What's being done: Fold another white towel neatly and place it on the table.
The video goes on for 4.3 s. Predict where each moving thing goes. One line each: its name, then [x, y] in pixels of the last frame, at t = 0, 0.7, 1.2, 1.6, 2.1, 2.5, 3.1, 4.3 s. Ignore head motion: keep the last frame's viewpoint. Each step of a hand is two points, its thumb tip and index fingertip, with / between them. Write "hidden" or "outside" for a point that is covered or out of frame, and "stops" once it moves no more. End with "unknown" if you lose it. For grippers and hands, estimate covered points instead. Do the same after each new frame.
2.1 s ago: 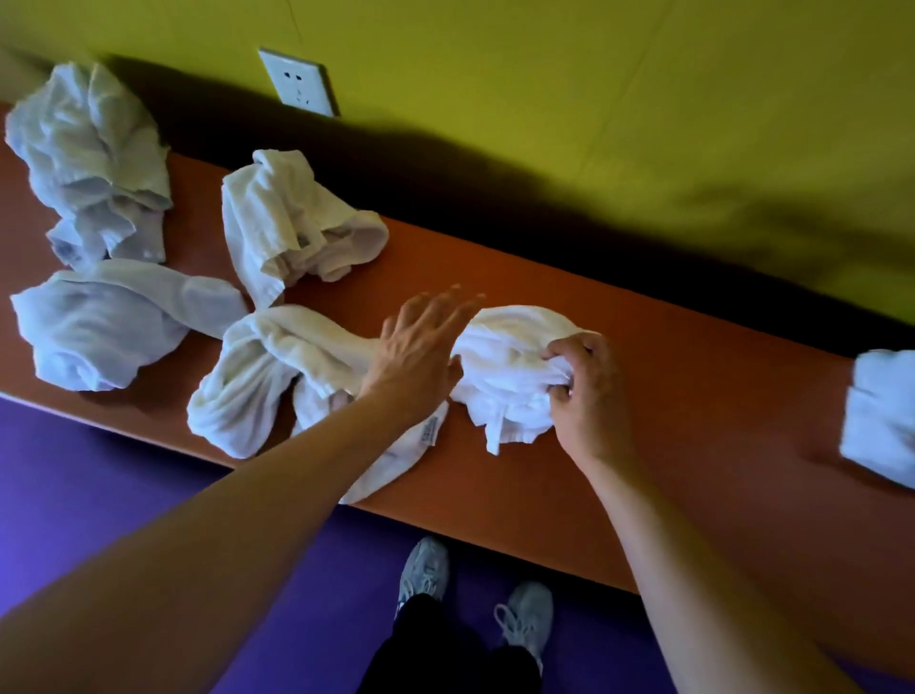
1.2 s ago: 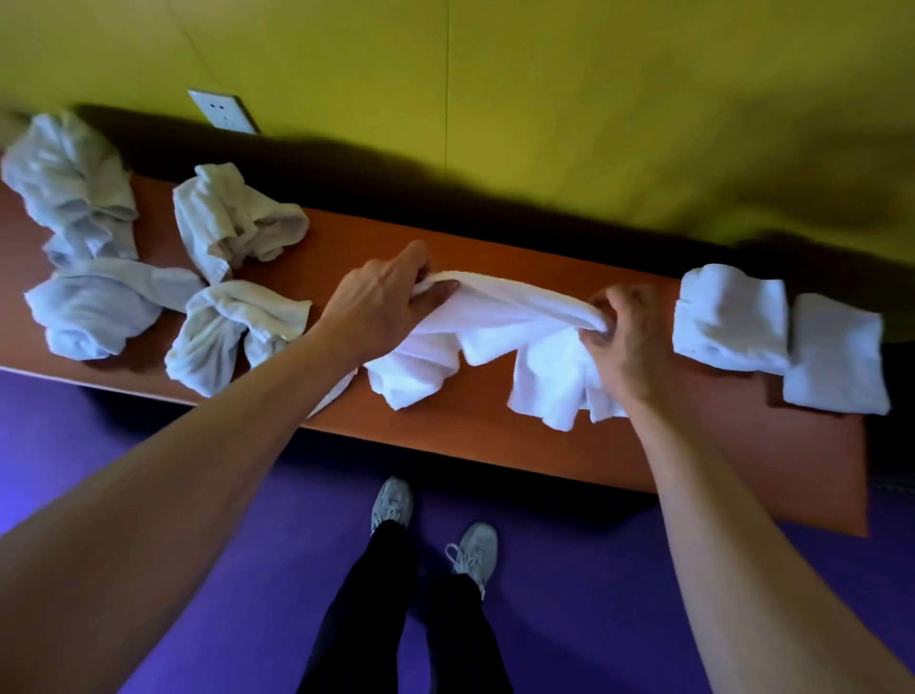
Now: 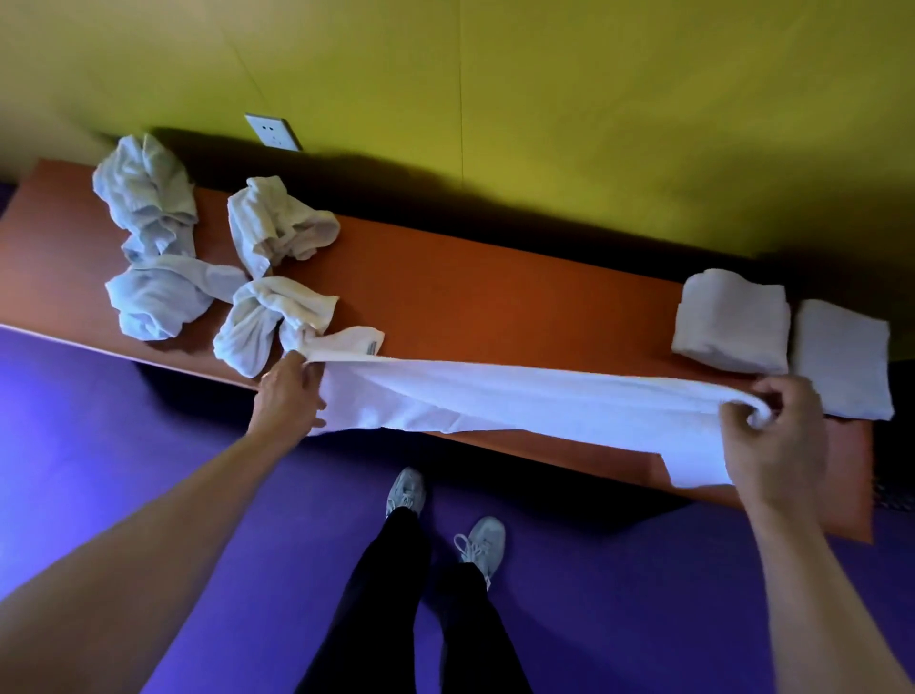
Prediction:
white towel: [529, 403] [474, 354] [462, 333] [468, 329] [474, 327] [486, 330] [543, 347] [416, 341]
left hand: [320, 363]/[319, 376] [310, 242]/[307, 236] [359, 222]/[348, 217] [383, 222]/[377, 212] [580, 429]/[579, 415] [602, 479]/[611, 459] [660, 433]/[647, 440] [327, 395]/[334, 415]
right hand: [736, 409]/[757, 388] [684, 309]/[695, 289] [644, 283]/[649, 276] [660, 273]/[663, 265] [666, 279]/[662, 273] [669, 277]/[664, 277] [717, 261]/[709, 265] [399, 216]/[404, 208]

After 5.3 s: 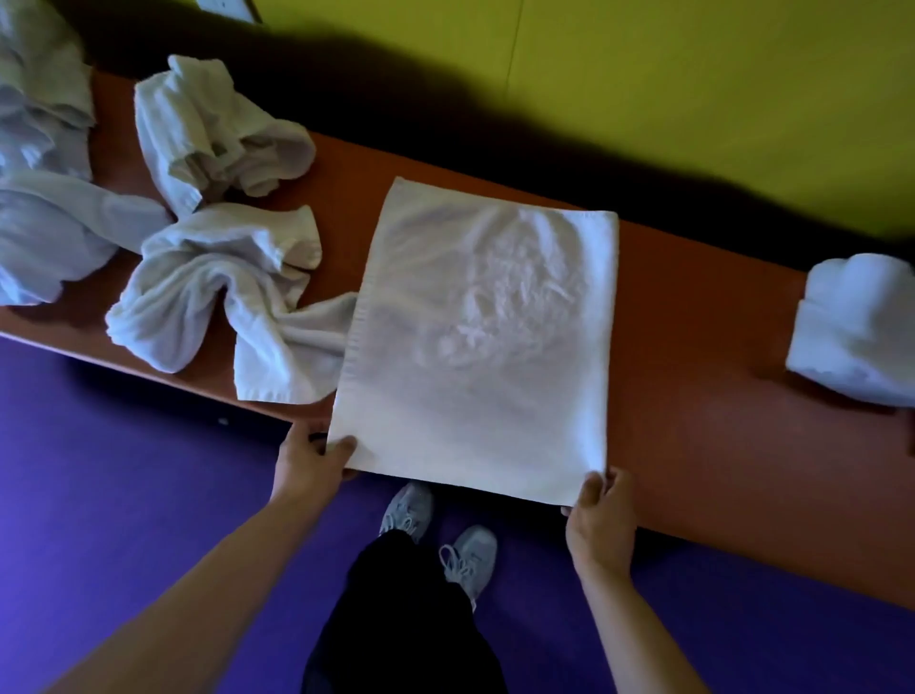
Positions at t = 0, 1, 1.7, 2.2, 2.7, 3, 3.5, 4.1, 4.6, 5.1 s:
white towel: [483, 343] [517, 337] [517, 315] [521, 317] [552, 333] [551, 365] [570, 415] [540, 385] [546, 390] [774, 404]
left hand: [351, 439]/[335, 429] [371, 287]/[378, 287] [445, 311]/[453, 280] [514, 388]/[509, 345] [493, 460]/[505, 407] [443, 475]/[493, 446] [477, 396]/[475, 405] [475, 373]/[454, 335] [470, 365]/[459, 362] [623, 356]/[606, 331]
right hand: [595, 472]/[595, 474] [661, 333]/[654, 328] [606, 311]/[632, 281] [598, 376]/[611, 348] [542, 442]/[554, 409] [560, 511]/[562, 444] [601, 469]/[607, 464] [582, 368]/[598, 367] [587, 394]/[583, 415] [780, 419]/[771, 419]

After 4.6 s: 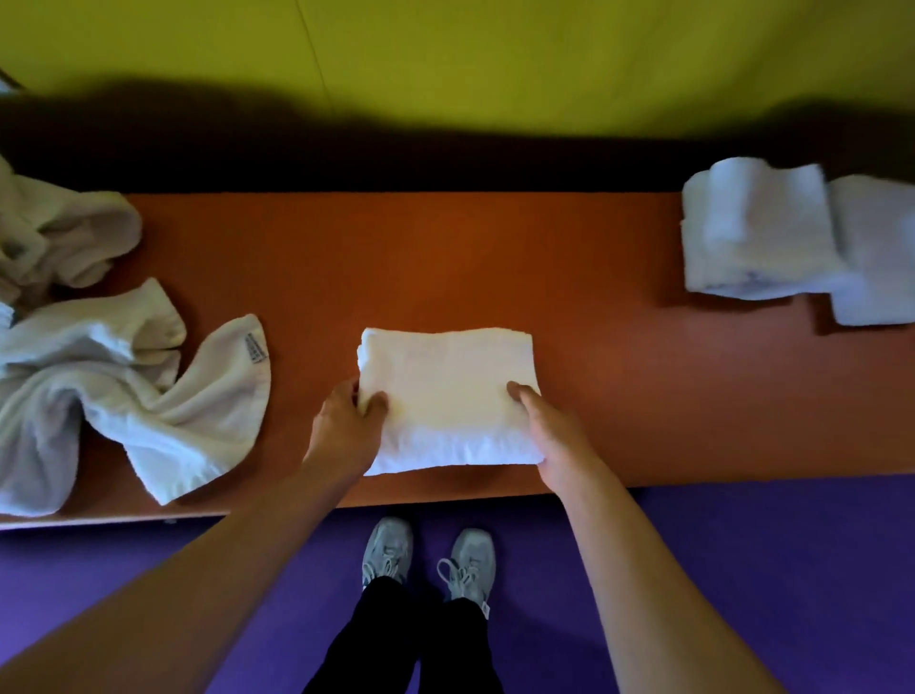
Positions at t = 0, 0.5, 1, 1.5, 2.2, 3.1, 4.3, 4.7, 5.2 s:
white towel: [449, 399] [572, 365] [787, 323] outside [871, 255] [897, 248] stops
white towel: [114, 389] hidden hidden hidden hidden hidden [95, 383] [108, 389] [286, 388]
left hand: [377, 392]/[369, 391] [515, 339]/[496, 317] [780, 293]/[771, 262] outside outside/[870, 307] [731, 257]/[708, 221] [197, 444]/[194, 405] [228, 426]/[201, 405] [247, 385]/[265, 356]
right hand: [503, 382]/[511, 401] [677, 355]/[671, 356] outside outside outside [798, 209]/[793, 165] [243, 378]/[230, 346] [265, 335]/[267, 333] [514, 283]/[524, 285]

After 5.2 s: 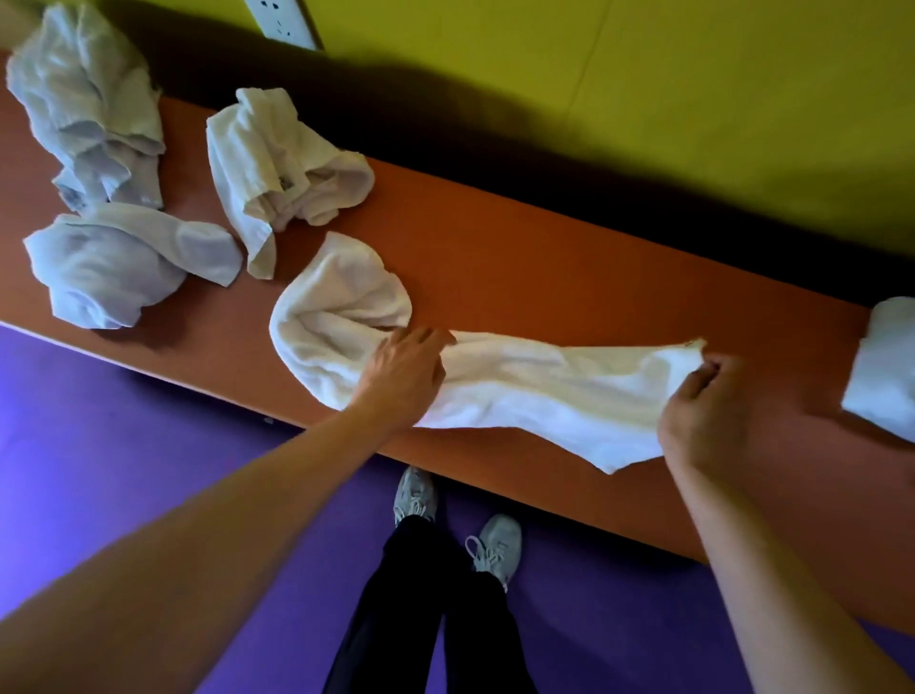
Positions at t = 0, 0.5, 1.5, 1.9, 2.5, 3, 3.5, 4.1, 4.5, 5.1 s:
white towel: [457, 372] [501, 399] [518, 440] [525, 317] [523, 324] [541, 330] [568, 346] [571, 346] [616, 365] [488, 342]
left hand: [432, 361]/[451, 340] [367, 316]/[391, 278] [203, 282]/[226, 296] [359, 194]/[341, 183] [421, 415]/[425, 351] [614, 520]/[637, 480] [698, 547]/[716, 527] [747, 543]/[736, 543] [799, 552]/[773, 572] [472, 444]/[477, 466]
right hand: [702, 360]/[702, 360] [655, 393]/[661, 345] [825, 448]/[829, 473] [786, 306]/[832, 290] [659, 486]/[711, 444] [721, 539]/[716, 513] [804, 378]/[816, 354] [826, 339]/[820, 345] [904, 304]/[887, 309] [567, 181]/[554, 191]

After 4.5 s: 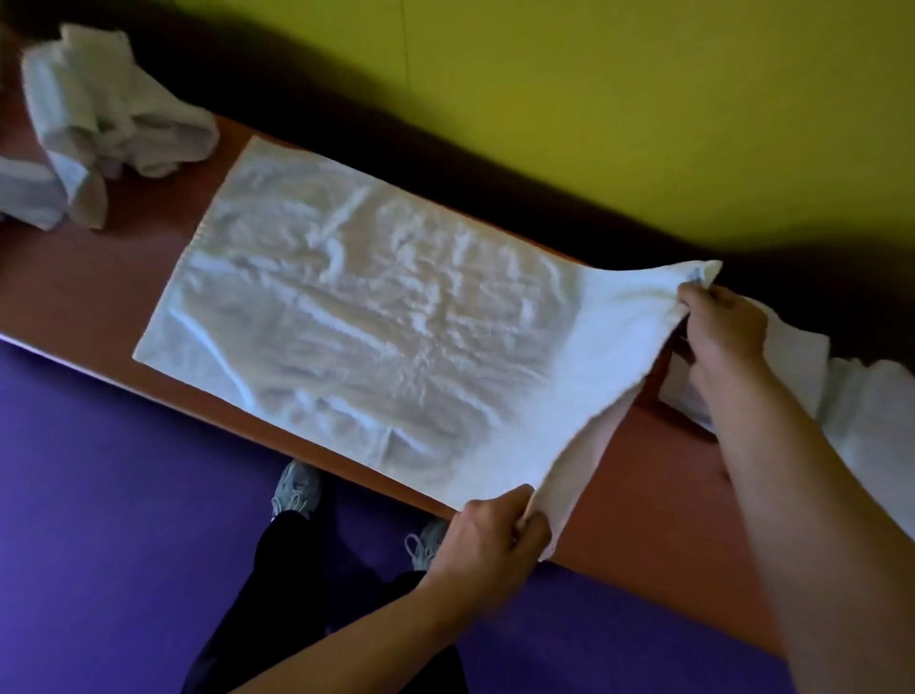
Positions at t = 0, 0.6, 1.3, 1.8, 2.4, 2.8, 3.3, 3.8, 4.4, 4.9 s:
white towel: [407, 329] [258, 290] [277, 291] [310, 291] [310, 355] [299, 308] [333, 298] [334, 298] [367, 308] [371, 324]
left hand: [537, 516]/[511, 535] [208, 387]/[217, 411] [133, 340]/[132, 368] [158, 345]/[132, 340] [134, 427]/[138, 415] [128, 317]/[135, 315] [215, 214]/[204, 224] [323, 357]/[342, 322] [339, 353]/[353, 315] [296, 464]/[336, 411]
right hand: [681, 289]/[673, 295] [363, 140]/[351, 148] [277, 204]/[297, 193] [362, 426]/[390, 441] [420, 491]/[440, 476] [482, 348]/[465, 344] [474, 260]/[465, 264] [399, 292]/[403, 256] [386, 406]/[415, 382] [358, 472]/[379, 410]

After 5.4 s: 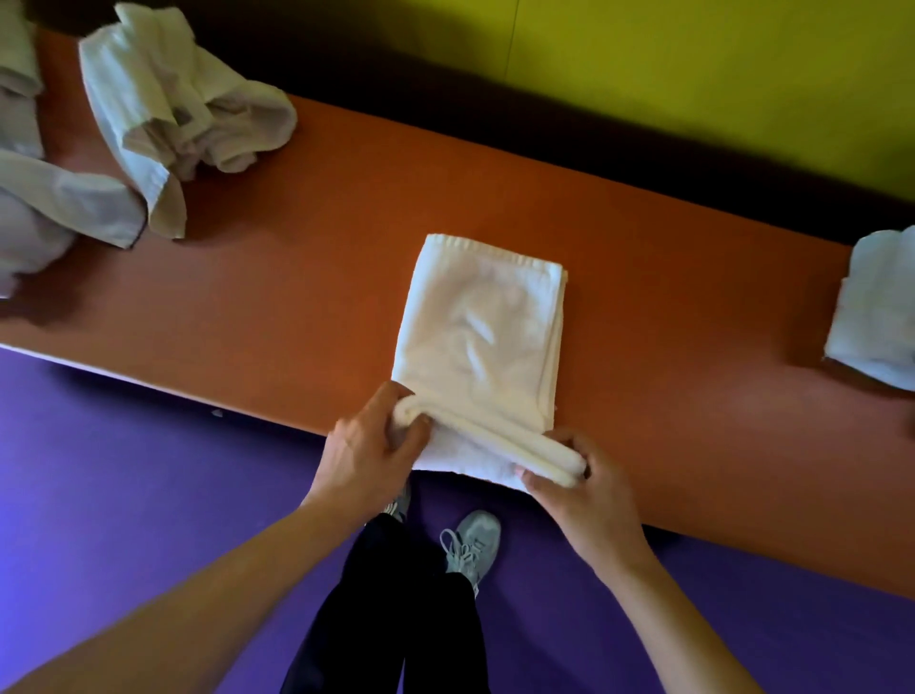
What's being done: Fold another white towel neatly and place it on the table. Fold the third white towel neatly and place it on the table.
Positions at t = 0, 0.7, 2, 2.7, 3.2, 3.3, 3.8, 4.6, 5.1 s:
white towel: [482, 358] [476, 339] [664, 397] outside [899, 296] [883, 305] [899, 303] [899, 303] hidden
left hand: [422, 422]/[416, 423] [403, 317]/[388, 276] [684, 360]/[653, 328] outside outside outside outside [396, 292]/[392, 234] [91, 254]/[76, 204]
right hand: [520, 474]/[534, 447] [530, 319]/[540, 322] [828, 424]/[819, 421] outside outside outside outside [506, 220]/[498, 176] [171, 179]/[169, 151]

